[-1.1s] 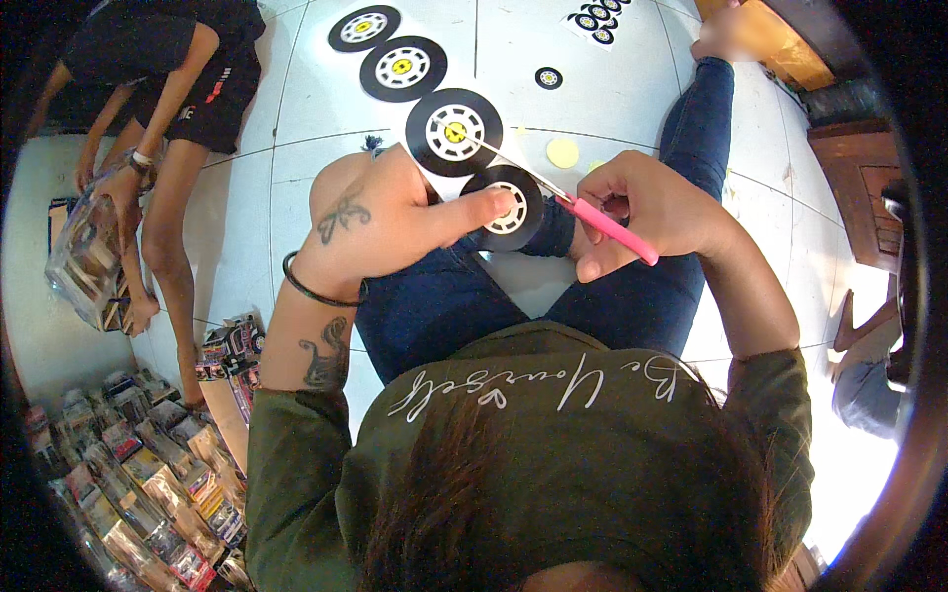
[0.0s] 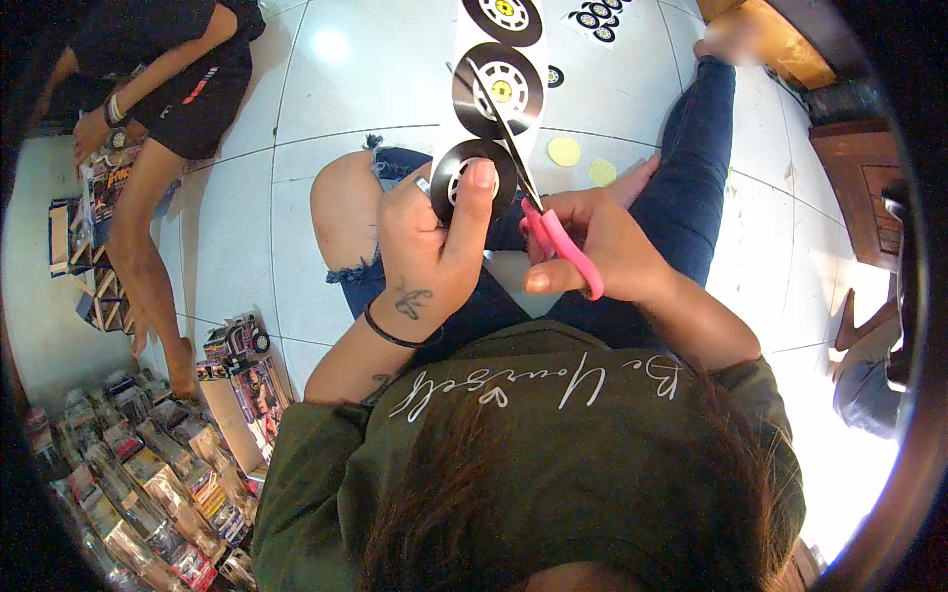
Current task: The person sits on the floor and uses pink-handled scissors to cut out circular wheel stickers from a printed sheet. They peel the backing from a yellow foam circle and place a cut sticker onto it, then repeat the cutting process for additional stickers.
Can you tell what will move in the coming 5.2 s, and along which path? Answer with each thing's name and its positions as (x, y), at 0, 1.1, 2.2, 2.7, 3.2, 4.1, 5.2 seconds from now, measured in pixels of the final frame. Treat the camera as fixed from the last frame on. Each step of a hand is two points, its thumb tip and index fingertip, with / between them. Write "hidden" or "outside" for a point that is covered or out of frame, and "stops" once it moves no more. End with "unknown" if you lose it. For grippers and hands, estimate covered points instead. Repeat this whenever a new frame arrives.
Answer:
pink-handled scissors: (536, 212) (550, 195) (559, 190) (558, 182) (546, 203) (550, 202) (559, 108)
printed strip of wheel stickers: (498, 81) (549, 81) (588, 110) (579, 119) (574, 142) hidden (493, 177)
single round black wheel sticker: (474, 182) (482, 192) (484, 197) (484, 177) (475, 187) hidden (508, 159)
left hand: (491, 165)/(485, 203) (504, 176)/(483, 206) (497, 200)/(468, 211) (489, 161)/(472, 194) (496, 168)/(497, 189) unknown
right hand: (519, 297)/(541, 257) (546, 278)/(588, 249) (571, 276)/(624, 243) (561, 267)/(606, 239) (543, 287)/(573, 244) (555, 286)/(611, 248) (528, 155)/(518, 134)

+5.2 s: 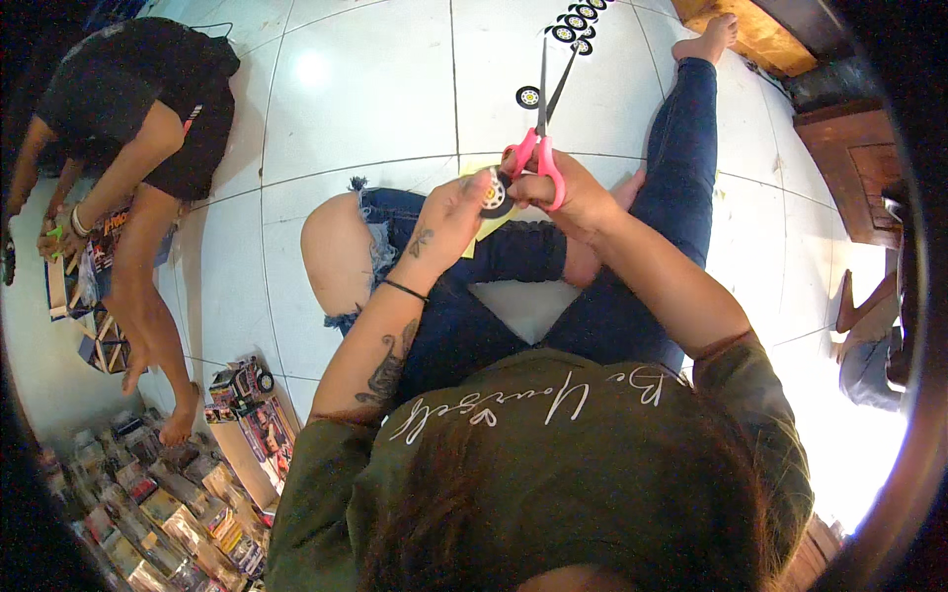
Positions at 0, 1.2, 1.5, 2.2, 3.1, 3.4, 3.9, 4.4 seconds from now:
pink-handled scissors: (541, 138) (570, 149) (573, 190) (541, 246) (536, 250) stops
printed strip of wheel stickers: (480, 215) (508, 206) (493, 234) (486, 255) (481, 276) (478, 283) (461, 286) (454, 293)
left hand: (494, 187)/(499, 205) (494, 202)/(463, 180) (486, 185)/(495, 182) (480, 214)/(484, 210) (478, 231)/(473, 214) (482, 238)/(479, 218) (470, 249)/(468, 219) (466, 258)/(466, 233)
right hand: (513, 191)/(502, 168) (523, 196)/(540, 156) (527, 251)/(538, 203) (527, 320)/(541, 294) (520, 333)/(539, 299) (524, 338)/(546, 305) (534, 347)/(558, 308) (540, 342)/(585, 304)

